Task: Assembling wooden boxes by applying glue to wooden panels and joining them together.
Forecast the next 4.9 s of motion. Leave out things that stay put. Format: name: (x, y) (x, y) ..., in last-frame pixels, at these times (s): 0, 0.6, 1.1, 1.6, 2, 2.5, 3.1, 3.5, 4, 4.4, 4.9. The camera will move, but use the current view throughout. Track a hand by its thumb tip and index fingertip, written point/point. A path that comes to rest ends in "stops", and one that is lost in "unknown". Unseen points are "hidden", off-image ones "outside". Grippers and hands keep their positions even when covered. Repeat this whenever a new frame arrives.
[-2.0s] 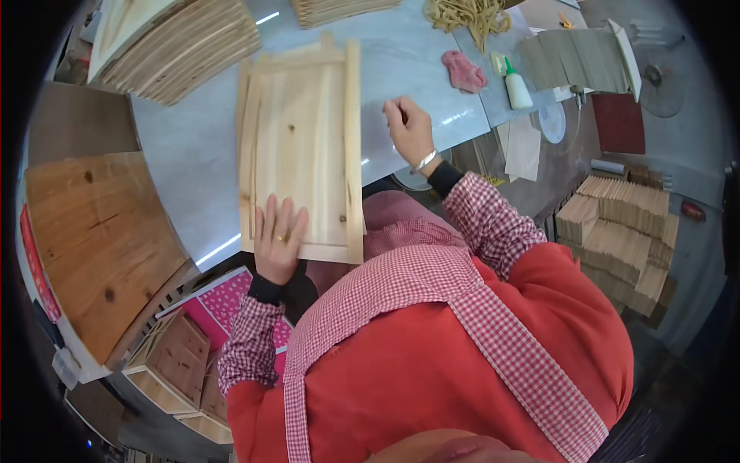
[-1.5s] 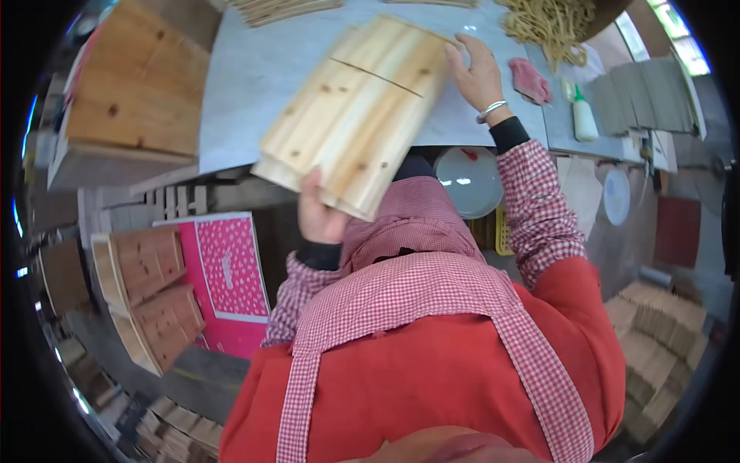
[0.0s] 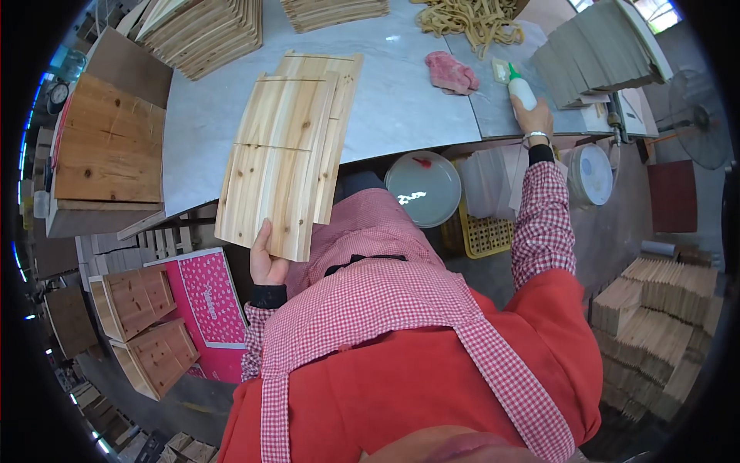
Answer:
white glue bottle with green nozzle: (521, 93) (537, 91) (536, 88) (466, 101) (387, 105) (389, 115) (391, 137) (390, 127) (412, 140) (399, 146) (383, 150)
pink cloth: (451, 73) (451, 73) (451, 73) (451, 73) (443, 69) (413, 67) (498, 97) (505, 77) (442, 88) (423, 98) (520, 80)
left hand: (266, 222)/(270, 212) (262, 222)/(269, 216) (247, 256)/(259, 255) (424, 136)/(417, 113) (409, 122)/(393, 117) (397, 132)/(373, 118) (402, 156)/(381, 136) (398, 149)/(376, 131) (423, 164)/(402, 144) (415, 163)/(388, 141) (406, 159)/(393, 145)
right hand: (513, 100)/(533, 104) (534, 88)/(549, 103) (546, 85)/(541, 105) (483, 114)/(473, 110) (447, 68)/(460, 54) (404, 73)/(418, 61) (496, 88)/(507, 89) (500, 65)/(508, 65) (436, 80)/(446, 71) (405, 110)/(425, 82) (504, 79)/(521, 68)

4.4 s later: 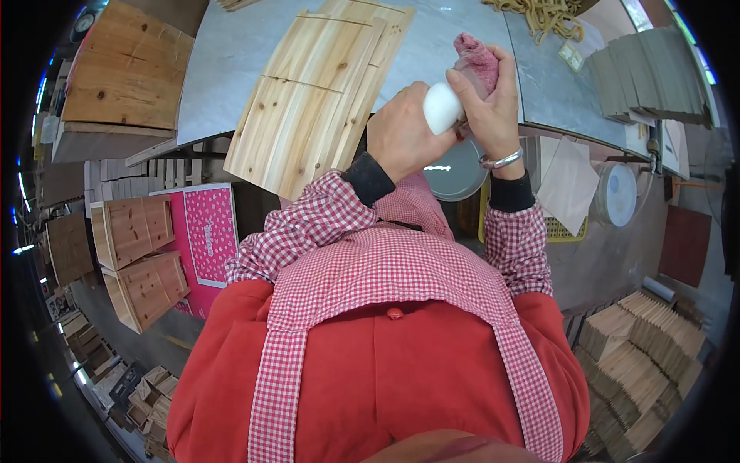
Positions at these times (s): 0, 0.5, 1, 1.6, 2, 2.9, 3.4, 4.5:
white glue bottle with green nozzle: (442, 108) (425, 107) (380, 93) (431, 8) outside outside (383, 5) (356, 48)
pink cloth: (475, 65) (575, 76) (553, 91) stops
left hand: (454, 130)/(429, 101) (446, 123)/(433, 106) (391, 96)/(391, 84) (276, 167)/(288, 156) (282, 164)/(288, 154) (282, 165)/(287, 155) (283, 164)/(288, 154) (285, 160)/(288, 147)
right hand: (455, 72)/(481, 49) (560, 69)/(579, 64) (390, 126)/(401, 101) (426, 6)/(449, 1) outside outside (378, 5)/outside (352, 49)/(373, 27)

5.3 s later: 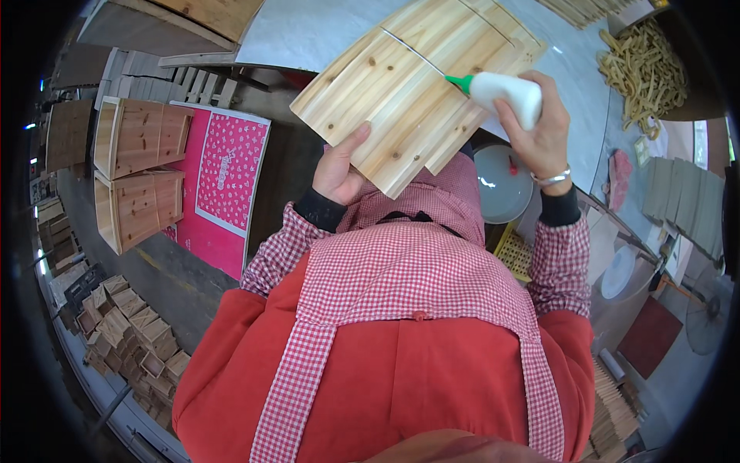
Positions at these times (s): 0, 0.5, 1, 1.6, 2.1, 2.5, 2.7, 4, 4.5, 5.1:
grooved wooden panel: (395, 83) (407, 83) (408, 76) (409, 67) (388, 77) (383, 67) (392, 52) hidden hidden hidden
grooved wooden panel: (468, 75) (468, 75) (468, 75) (468, 75) (468, 75) (468, 75) (468, 75) (468, 75) (468, 75) (439, 76)
white glue bottle with green nozzle: (504, 96) (568, 115) (565, 90) (519, 129) (484, 165) (469, 173) (488, 164) (629, 177) (566, 78) (485, 34)
right hand: (502, 100)/(523, 77) (576, 118)/(579, 118) (574, 86)/(576, 93) (529, 126)/(539, 118) (486, 169)/(502, 144) (475, 176)/(494, 147) (496, 168)/(514, 143) (642, 201)/(642, 182) (575, 78)/(583, 80) (480, 32)/(502, 21)

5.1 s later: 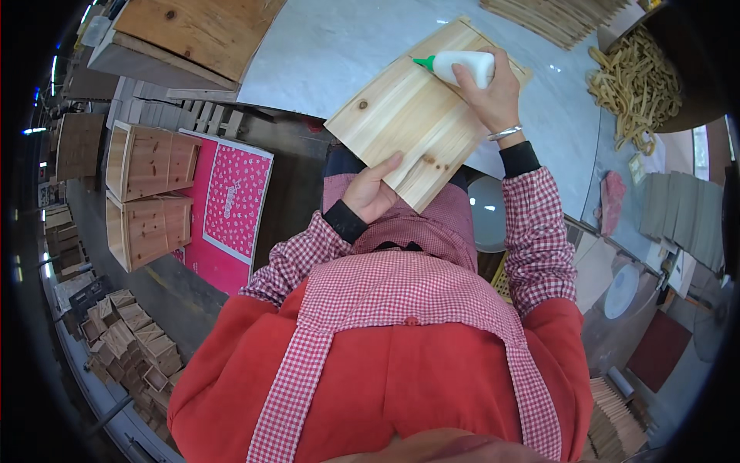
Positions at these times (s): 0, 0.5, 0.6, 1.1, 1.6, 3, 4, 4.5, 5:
grooved wooden panel: (422, 113) (426, 109) (426, 108) (441, 105) hidden (370, 58) (334, 55) stops
white glue bottle with green nozzle: (462, 68) (527, 134) (536, 143) (591, 117) (598, 119) (516, 164) (552, 163) (562, 172) (575, 179)
left hand: (398, 155)/(408, 147) (399, 151)/(405, 142) (395, 149)/(400, 139) (382, 145)/(394, 130) unknown
right hand: (456, 67)/(479, 53) (525, 134)/(545, 121) (534, 142)/(555, 130) (603, 118)/(601, 123) (612, 116)/(614, 120) (529, 170)/(538, 152) (572, 171)/(567, 160) (581, 182)/(576, 169) (597, 194)/(590, 177)

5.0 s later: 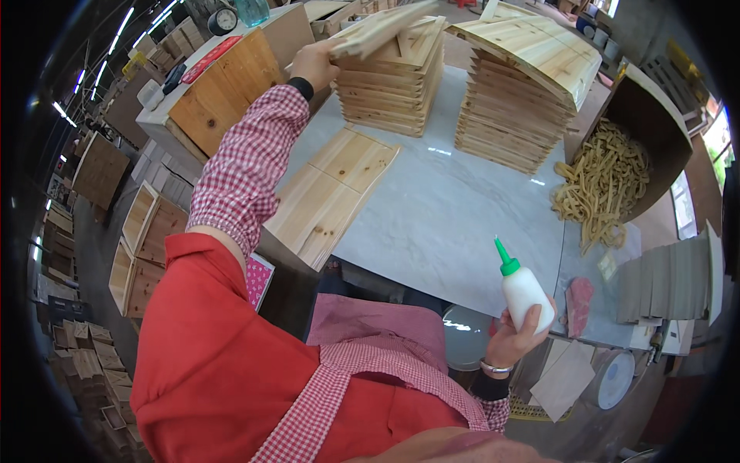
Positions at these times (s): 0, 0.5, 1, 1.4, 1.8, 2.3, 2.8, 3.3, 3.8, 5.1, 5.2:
grooved wooden panel: (382, 28) (313, 174) (432, 278) (428, 279) (406, 284) (406, 283) (412, 277) (414, 279) (422, 282) (420, 269) (420, 269)
grooved wooden panel: (384, 35) (312, 191) (431, 286) (431, 285) (425, 297) (447, 301) stops
white glue bottle with green nozzle: (525, 296) (548, 309) (539, 216) (515, 205) (503, 211) (498, 207) (532, 247) (458, 236) (516, 298) (554, 244) (548, 249)
left hand: (339, 66)/(346, 42) (256, 212)/(262, 192) (380, 297)/(386, 290) (379, 311)/(387, 303) (371, 317)/(373, 307) (374, 317)/(379, 311) (386, 304)/(392, 297) (392, 301)/(397, 296) (393, 301)/(397, 295) unknown
right hand: (543, 305)/(542, 291) (565, 324)/(561, 301) (550, 214)/(554, 213) (522, 200)/(528, 201) (506, 206)/(516, 205) (496, 206)/(517, 193) (526, 247)/(546, 235) (457, 235)/(477, 220) (517, 298)/(536, 284) (564, 238)/(567, 239) (560, 243)/(563, 243)

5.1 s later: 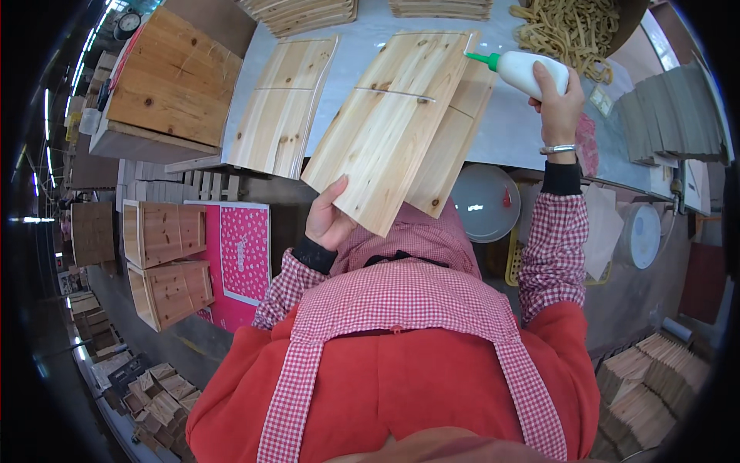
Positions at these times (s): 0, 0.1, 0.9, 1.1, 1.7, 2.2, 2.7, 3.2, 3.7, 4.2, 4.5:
grooved wooden panel: (384, 124) (384, 123) (356, 106) (344, 95) outside outside stops
grooved wooden panel: (442, 137) (442, 137) (442, 137) (442, 137) (442, 137) (442, 137) (442, 137) (392, 122) (390, 121) (375, 141) (386, 139)
white glue bottle with green nozzle: (531, 73) (526, 77) (476, 145) (449, 163) (522, 139) (531, 119) (557, 115) (531, 99) (520, 100) (510, 73) (531, 81)
right hand: (539, 62)/(545, 67) (535, 66)/(541, 70) (483, 142)/(497, 121) (460, 158)/(474, 133) (552, 147)/(544, 128) (558, 123)/(550, 110) (582, 131)/(576, 115) (543, 102)/(552, 93) (532, 103)/(541, 93) (511, 86)/(522, 75) (550, 114)/(556, 98)

